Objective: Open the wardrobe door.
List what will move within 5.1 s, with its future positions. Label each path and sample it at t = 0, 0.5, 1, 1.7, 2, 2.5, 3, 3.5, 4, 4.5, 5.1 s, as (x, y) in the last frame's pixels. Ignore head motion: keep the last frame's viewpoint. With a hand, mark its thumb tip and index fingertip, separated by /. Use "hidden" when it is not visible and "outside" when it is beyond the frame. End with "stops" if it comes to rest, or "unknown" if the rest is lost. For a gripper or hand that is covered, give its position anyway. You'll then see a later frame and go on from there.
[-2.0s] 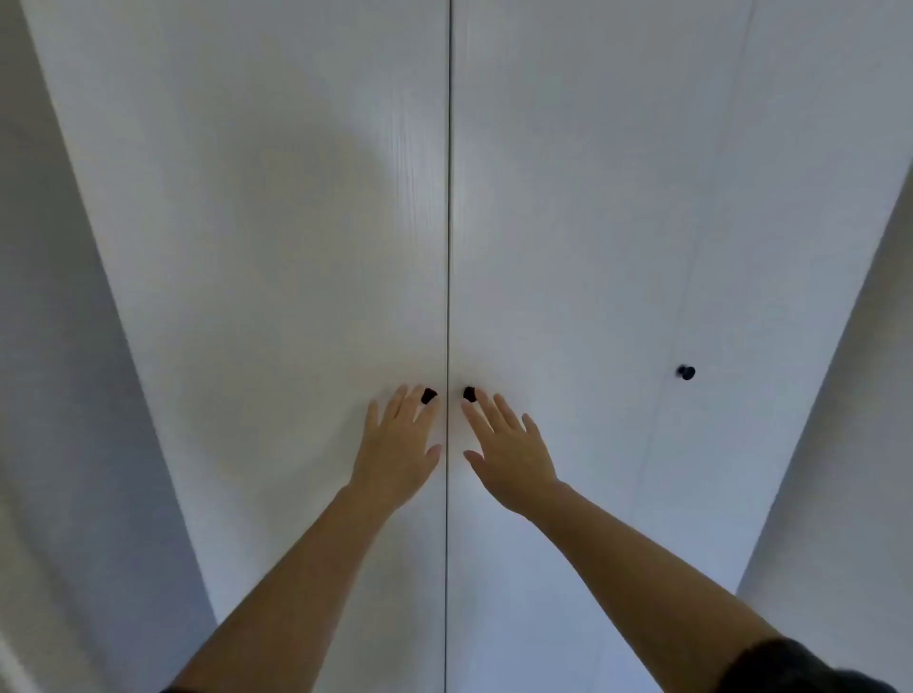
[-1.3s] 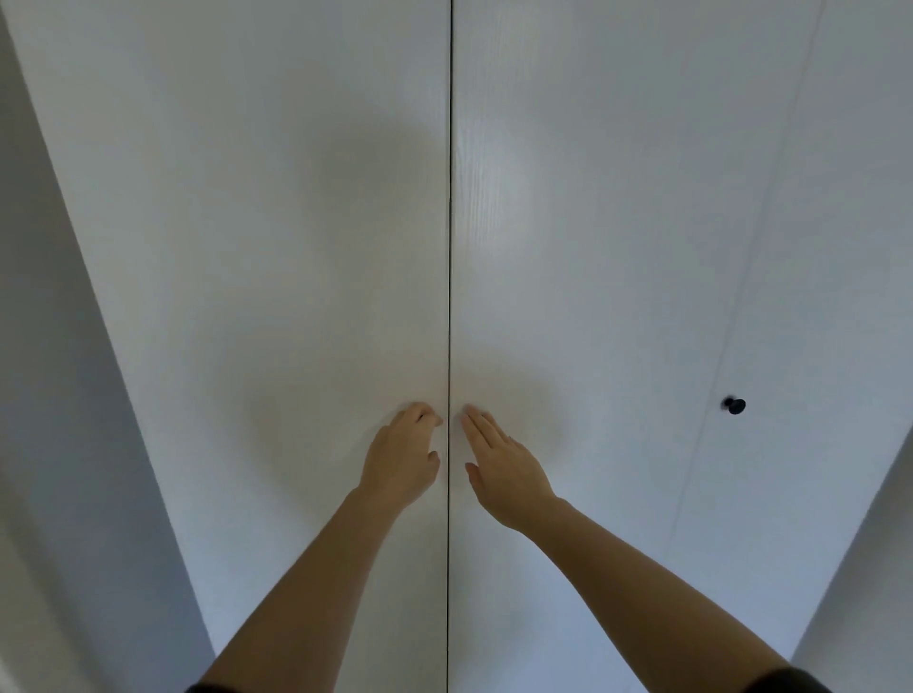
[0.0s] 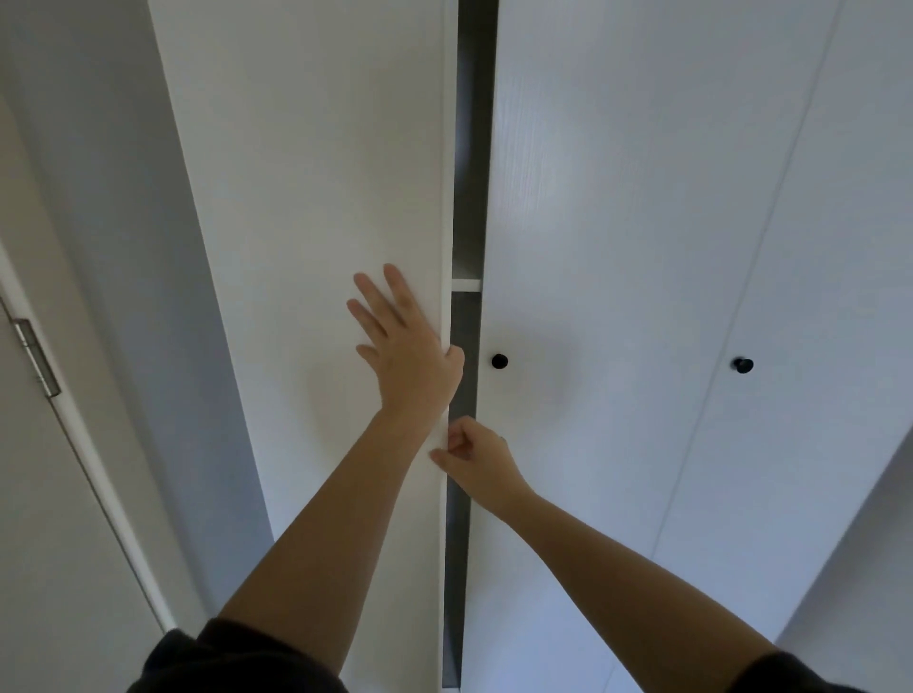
white wardrobe door with black knob: (342, 350) (297, 376) (240, 371) (213, 367) (162, 357) (162, 357) hidden hidden hidden hidden hidden
white wardrobe door with black knob: (606, 336) (606, 336) (606, 336) (606, 336) (606, 336) (606, 336) (588, 345) (588, 358) (714, 417) (845, 393) (895, 375)
left hand: (459, 336)/(385, 272) (314, 402)/(231, 298) (5, 460)/(27, 371) outside (113, 476)/(33, 387) (430, 442)/(411, 402) (488, 391)/(484, 395) (507, 439)/(496, 442) (659, 470)/(666, 420) outside outside
right hand: (433, 450)/(440, 445) (295, 550)/(300, 550) (19, 603)/(79, 559) (10, 633)/(93, 541) (295, 539)/(318, 497) (504, 414)/(507, 383) (511, 371)/(491, 358) (537, 401)/(516, 393) (710, 529)/(716, 504) outside outside

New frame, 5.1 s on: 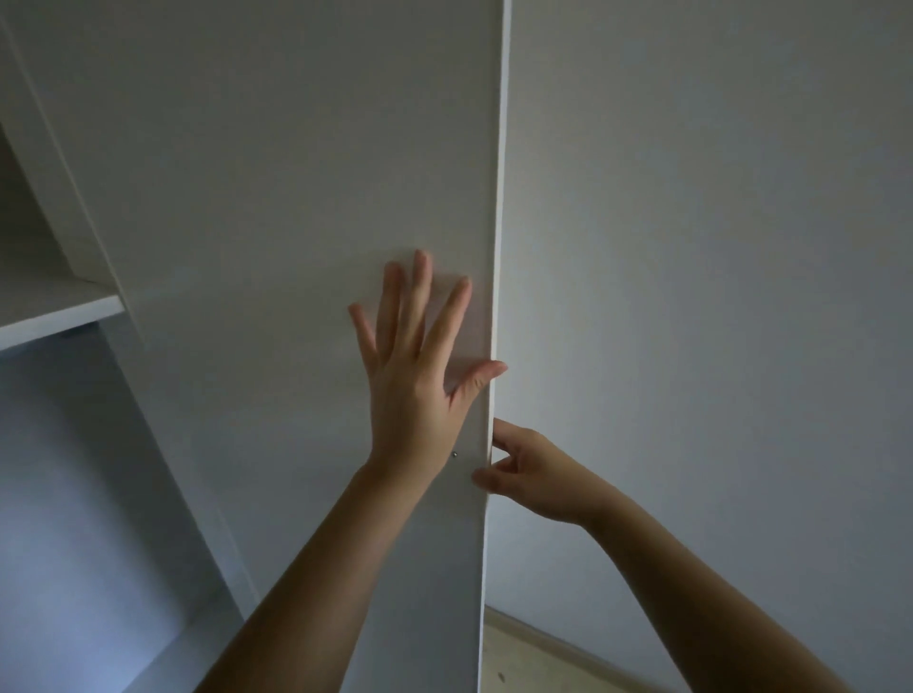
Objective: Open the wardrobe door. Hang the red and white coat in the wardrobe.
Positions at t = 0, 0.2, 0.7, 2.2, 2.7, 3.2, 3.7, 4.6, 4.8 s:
white wardrobe door with black knob: (314, 350) (308, 352) (402, 421) hidden hidden hidden hidden hidden hidden
left hand: (502, 349)/(458, 276) (498, 348)/(457, 284) (640, 490)/(653, 451) outside outside outside outside outside outside
right hand: (478, 467)/(449, 431) (477, 470)/(449, 436) (708, 547)/(691, 514) unknown

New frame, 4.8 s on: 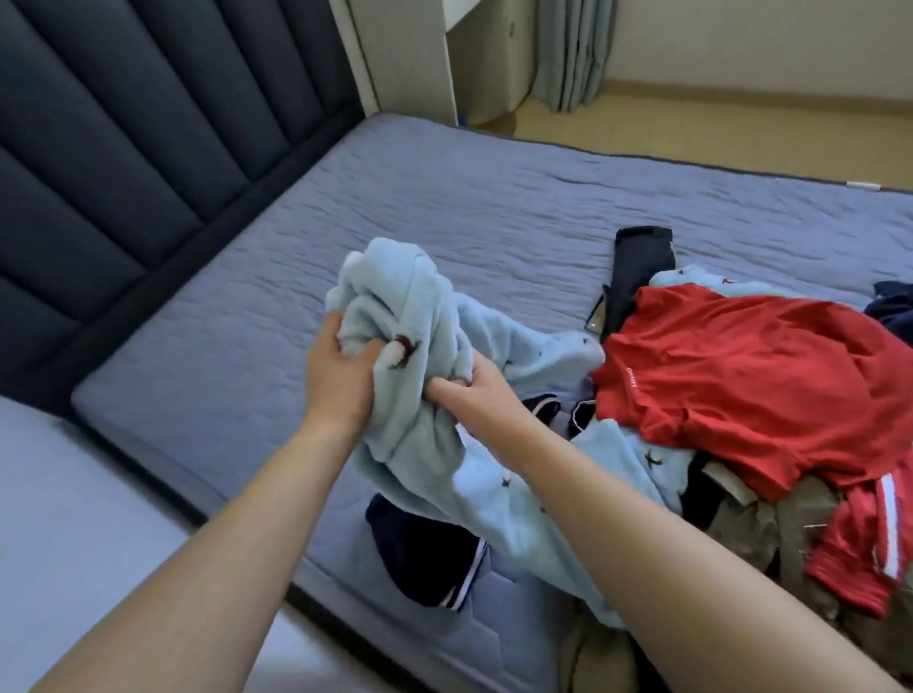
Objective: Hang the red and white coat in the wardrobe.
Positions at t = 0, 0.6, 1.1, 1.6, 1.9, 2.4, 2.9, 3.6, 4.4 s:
light blue fleece garment: (421, 386) (432, 518) (445, 482) stops
red shirt: (756, 379) (756, 379) (756, 379) (756, 379) (736, 378) (787, 390) (565, 395) (646, 476) (646, 476)
red and white zip jacket: (870, 543) (870, 543) outside outside outside outside (890, 440) (890, 440) outside
left hand: (394, 333)/(379, 319) (548, 544)/(552, 507) (749, 566)/(762, 542) (853, 524)/(846, 465) (854, 500)/(837, 443) (811, 392)/(812, 414) (541, 396)/(519, 360) (517, 546)/(504, 529) (873, 539)/(818, 499)
right hand: (432, 390)/(418, 368) (676, 575)/(661, 552) (889, 568)/outside (864, 648)/(845, 651) (904, 670)/(876, 670) (877, 505)/outside (613, 351)/(602, 346) (655, 503)/(640, 492) outside/(844, 688)

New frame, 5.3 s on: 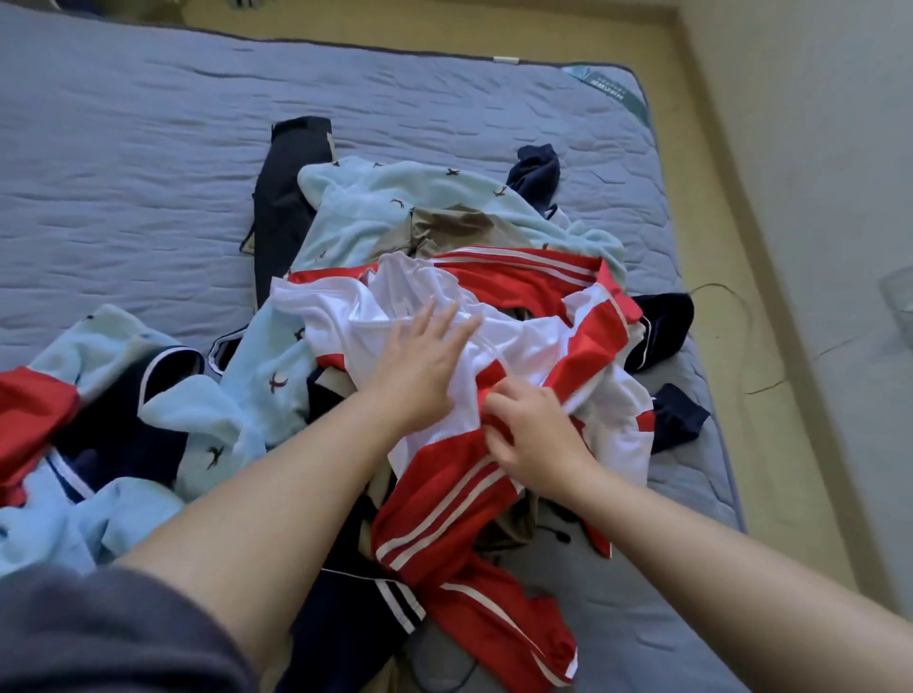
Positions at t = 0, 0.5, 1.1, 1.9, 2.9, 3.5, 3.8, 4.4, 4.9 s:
red and white zip jacket: (478, 372) (459, 385) (510, 307) hidden hidden (489, 88) (416, 396) (416, 396) (421, 409)
left hand: (443, 382)/(476, 313) (423, 499)/(419, 504) unknown
right hand: (490, 424)/(490, 430) (548, 455)/(559, 451) unknown

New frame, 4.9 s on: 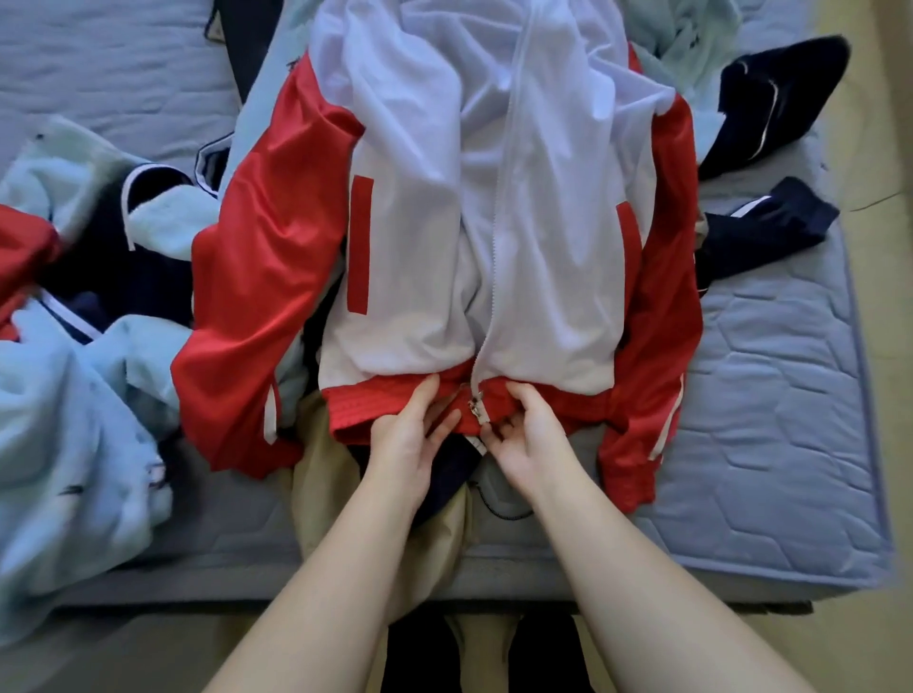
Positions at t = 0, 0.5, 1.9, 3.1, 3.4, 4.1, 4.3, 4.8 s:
red and white zip jacket: (478, 207) (488, 204) (483, 227) (485, 233) (487, 232) (491, 221) (485, 217) (480, 190)
left hand: (439, 378)/(439, 377) (472, 365)/(485, 364) (494, 374)/(478, 343) (492, 387)/(464, 359) (498, 392)/(488, 371) (490, 430)/(487, 458) (481, 468)/(474, 442) (426, 430)/(324, 374)
right hand: (496, 382)/(490, 379) (542, 405)/(528, 409) (527, 428)/(530, 408) (521, 438)/(528, 418) (527, 427)/(525, 406) (504, 462)/(495, 496) (518, 407)/(515, 422) (511, 255)/(504, 276)

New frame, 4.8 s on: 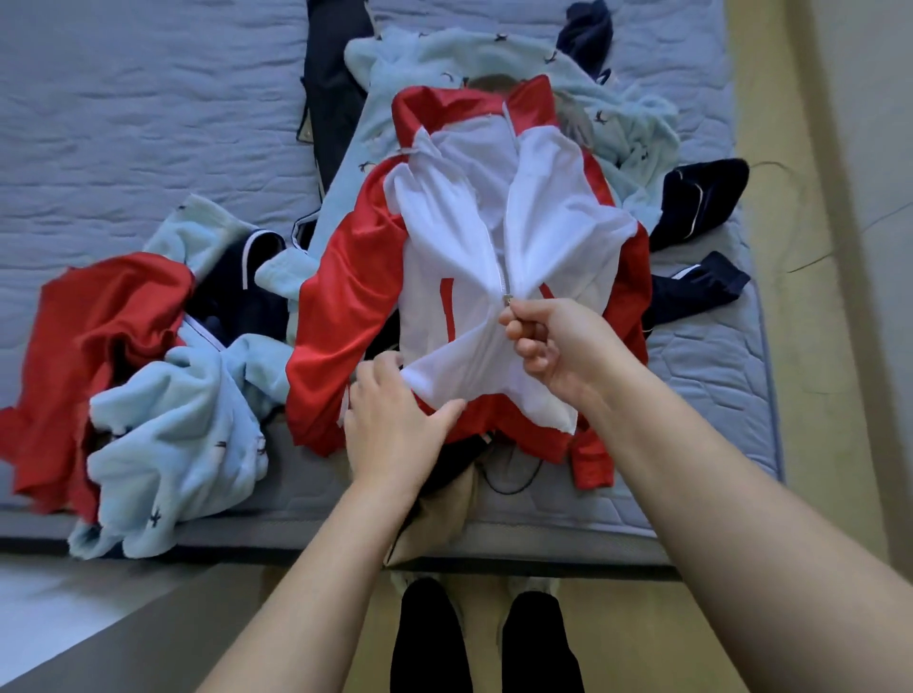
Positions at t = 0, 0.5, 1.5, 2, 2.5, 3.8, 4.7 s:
red and white zip jacket: (492, 272) (490, 261) (486, 284) (493, 293) (492, 320) hidden hidden
left hand: (459, 398)/(403, 366) (469, 357)/(453, 369) (465, 383)/(448, 393) (472, 203)/(465, 237) (478, 306)/(509, 297) unknown
right hand: (507, 307)/(503, 317) (513, 262)/(507, 271) (528, 259)/(518, 265) (534, 287)/(522, 302) (566, 305)/(592, 301) unknown

